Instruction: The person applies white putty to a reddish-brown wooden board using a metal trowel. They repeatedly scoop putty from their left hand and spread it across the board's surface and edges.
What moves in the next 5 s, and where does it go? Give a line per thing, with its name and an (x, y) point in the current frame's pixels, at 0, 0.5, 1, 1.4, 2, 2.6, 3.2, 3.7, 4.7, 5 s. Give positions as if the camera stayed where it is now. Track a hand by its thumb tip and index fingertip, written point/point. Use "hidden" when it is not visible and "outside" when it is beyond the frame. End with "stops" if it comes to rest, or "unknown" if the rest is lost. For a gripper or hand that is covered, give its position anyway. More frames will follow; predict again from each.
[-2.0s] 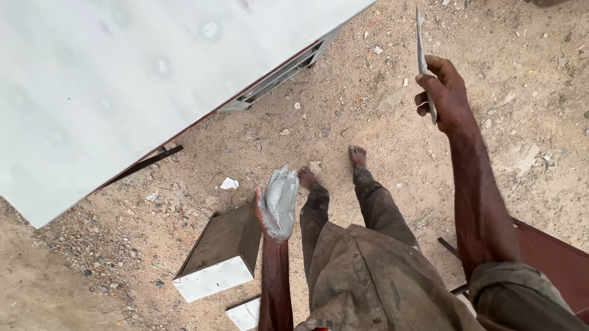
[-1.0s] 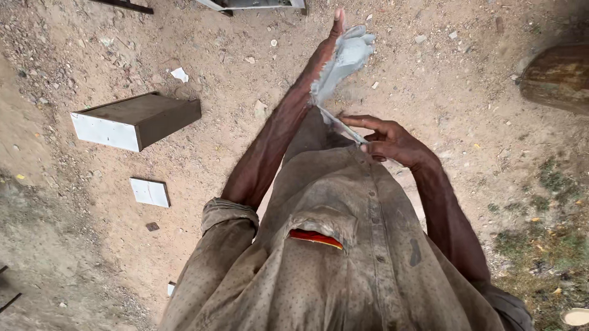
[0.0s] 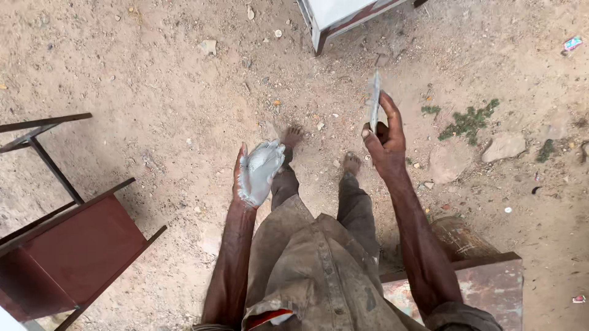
T-shaped metal trowel: (375, 103) (351, 47) (341, 43) (370, 43) (356, 31) (361, 32) (362, 37) (373, 47) (374, 132) (362, 148)
lump of white putty: (263, 169) (291, 210) (293, 210) (297, 204) (298, 202) (302, 197) (303, 194) (300, 191) (320, 141) (316, 137)
left hand: (242, 146)/(271, 140) (273, 196)/(296, 186) (277, 196)/(295, 189) (280, 189)/(299, 182) (283, 186)/(301, 181) (286, 183)/(304, 176) (288, 179)/(306, 173) (285, 175)/(304, 169) (288, 128)/(320, 108) (282, 132)/(308, 106)
right hand: (365, 127)/(385, 91) (344, 69)/(363, 53) (334, 60)/(355, 49) (358, 61)/(385, 47) (352, 52)/(370, 36) (348, 55)/(370, 41) (349, 59)/(369, 44) (361, 67)/(378, 53) (372, 158)/(359, 137) (374, 176)/(365, 146)

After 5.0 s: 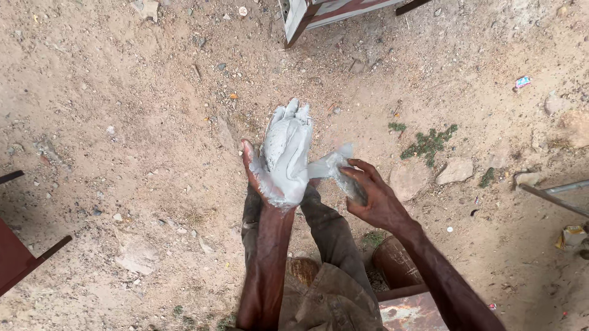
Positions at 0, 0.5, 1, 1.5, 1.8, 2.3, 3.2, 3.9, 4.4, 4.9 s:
T-shaped metal trowel: (338, 169) (408, 153) (423, 20) (277, 158) (321, 190) (304, 245) (565, 209) (550, 159) outside outside
lump of white putty: (288, 154) (293, 166) (268, 222) (213, 198) (178, 199) (284, 187) outside (496, 107) (437, 133) (378, 184)
left hand: (242, 143)/(281, 111) (251, 152)/(301, 126) (233, 207)/(266, 186) (166, 193)/(209, 157) (113, 182)/(186, 146) (278, 130)/(317, 132) (438, 79)/(468, 90) (510, 56)/(499, 56) (429, 92)/(439, 90) (362, 157)/(376, 155)
right hand: (349, 204)/(342, 167) (416, 177)/(408, 142) (441, 66)/(439, 35) (303, 195)/(272, 165) (329, 206)/(322, 199) (336, 273)/(305, 215) (551, 267)/(527, 198) (555, 195)/(548, 144) outside/(583, 84) (504, 20)/outside

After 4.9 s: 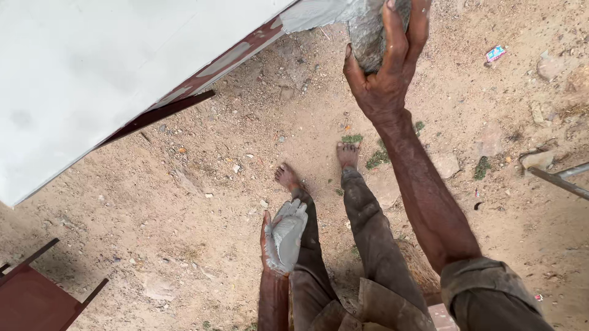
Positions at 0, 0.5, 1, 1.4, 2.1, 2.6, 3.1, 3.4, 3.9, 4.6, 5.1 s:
T-shaped metal trowel: (362, 17) (347, 15) (325, 30) (356, 29) (365, 32) (348, 29) (361, 169) (339, 181) (323, 67) (345, 231) (462, 173)
lump of white putty: (287, 237) (293, 234) (293, 235) (293, 232) (292, 231) (294, 227) (299, 177) (267, 187) (230, 242) (248, 237) (294, 255)
left hand: (263, 215)/(290, 202) (272, 210)/(296, 200) (271, 212)/(295, 199) (271, 209)/(295, 198) (271, 207)/(296, 196) (273, 202)/(295, 189) (244, 152)/(296, 118) (209, 174)/(265, 130) (202, 221)/(237, 202) (191, 181)/(310, 173) (227, 203)/(309, 179)
right hand: (357, 52)/(389, 19) (341, 45)/(365, 15) (310, 58)/(343, 36) (339, 61)/(371, 39) (349, 64)/(379, 40) (351, 68)/(364, 31) (351, 226)/(346, 179) (347, 214)/(344, 174) (308, 118)/(337, 71) (395, 233)/(350, 198) (510, 195)/(445, 175)

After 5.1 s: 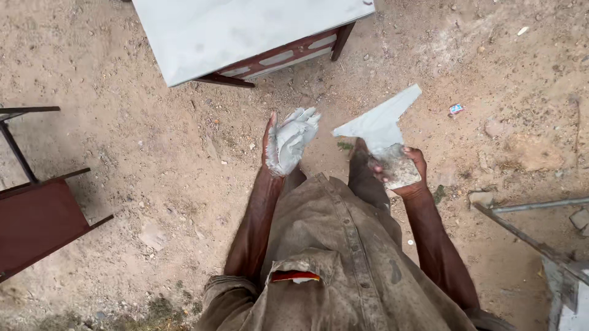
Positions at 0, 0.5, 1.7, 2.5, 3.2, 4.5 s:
T-shaped metal trowel: (383, 136) (337, 163) (346, 60) (367, 127) (485, 70) outside
lump of white putty: (290, 143) (314, 144) (266, 189) (354, 101) (471, 51) (440, 8)
left hand: (267, 109)/(306, 104) (284, 138)/(310, 120) (248, 175)/(268, 168) (342, 66)/(374, 71) outside (401, 23)/outside
right hand: (402, 149)/(376, 138) (346, 194)/(343, 162) (344, 73)/(355, 56) (386, 134)/(367, 119) (537, 64)/(474, 69) outside

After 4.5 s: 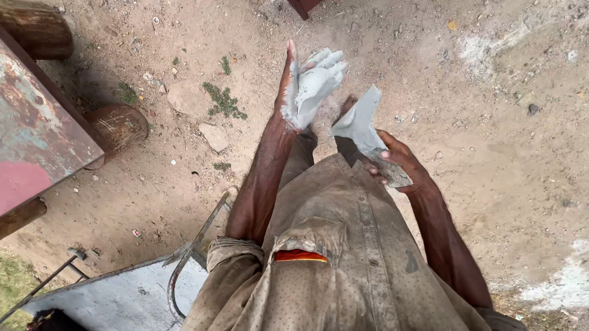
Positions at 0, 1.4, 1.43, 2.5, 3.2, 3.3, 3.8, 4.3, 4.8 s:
T-shaped metal trowel: (366, 140) (329, 17) (331, 13) outside (311, 10) (310, 5) (327, 0) (332, 5) outside
lump of white putty: (314, 89) (296, 168) (297, 168) (303, 162) (304, 162) (304, 162) (303, 162) (302, 158) (305, 155)
left hand: (285, 53)/(325, 55) (281, 154)/(299, 147) (281, 153)/(300, 147) (288, 148)/(306, 141) (290, 149)/(307, 142) (289, 149)/(306, 142) (288, 150)/(305, 141) (289, 146)/(304, 137) (289, 142)/(307, 133)
right hand: (377, 154)/(363, 128) (317, 36)/(335, 19) (319, 32)/(337, 15) (318, 17)/(332, 4) (305, 32)/(320, 16) (303, 30)/(319, 10) (324, 19)/(338, 4) (327, 30)/(337, 7) (326, 21)/outside

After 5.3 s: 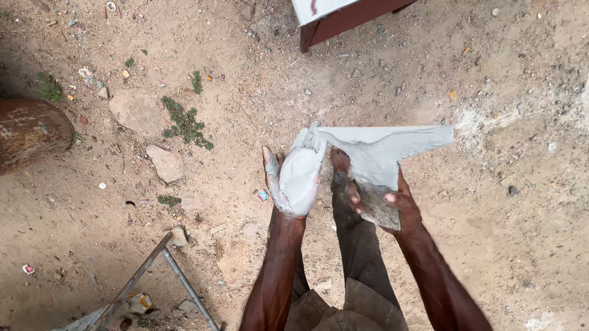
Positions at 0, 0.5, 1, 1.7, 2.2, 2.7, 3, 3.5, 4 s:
T-shaped metal trowel: (375, 165) (408, 114) (408, 40) (310, 198) (125, 196) outside outside outside outside
lump of white putty: (299, 177) (292, 176) (284, 241) (114, 270) (73, 159) outside outside outside outside
left hand: (261, 150)/(305, 130) (252, 162)/(288, 130) (254, 227)/(279, 205) (12, 262)/(93, 185) outside/(101, 39) outside unknown
right hand: (378, 198)/(361, 159) (414, 158)/(420, 114) (439, 77)/(420, 45) (344, 225)/(306, 194) (126, 209)/(127, 162) outside outside outside outside

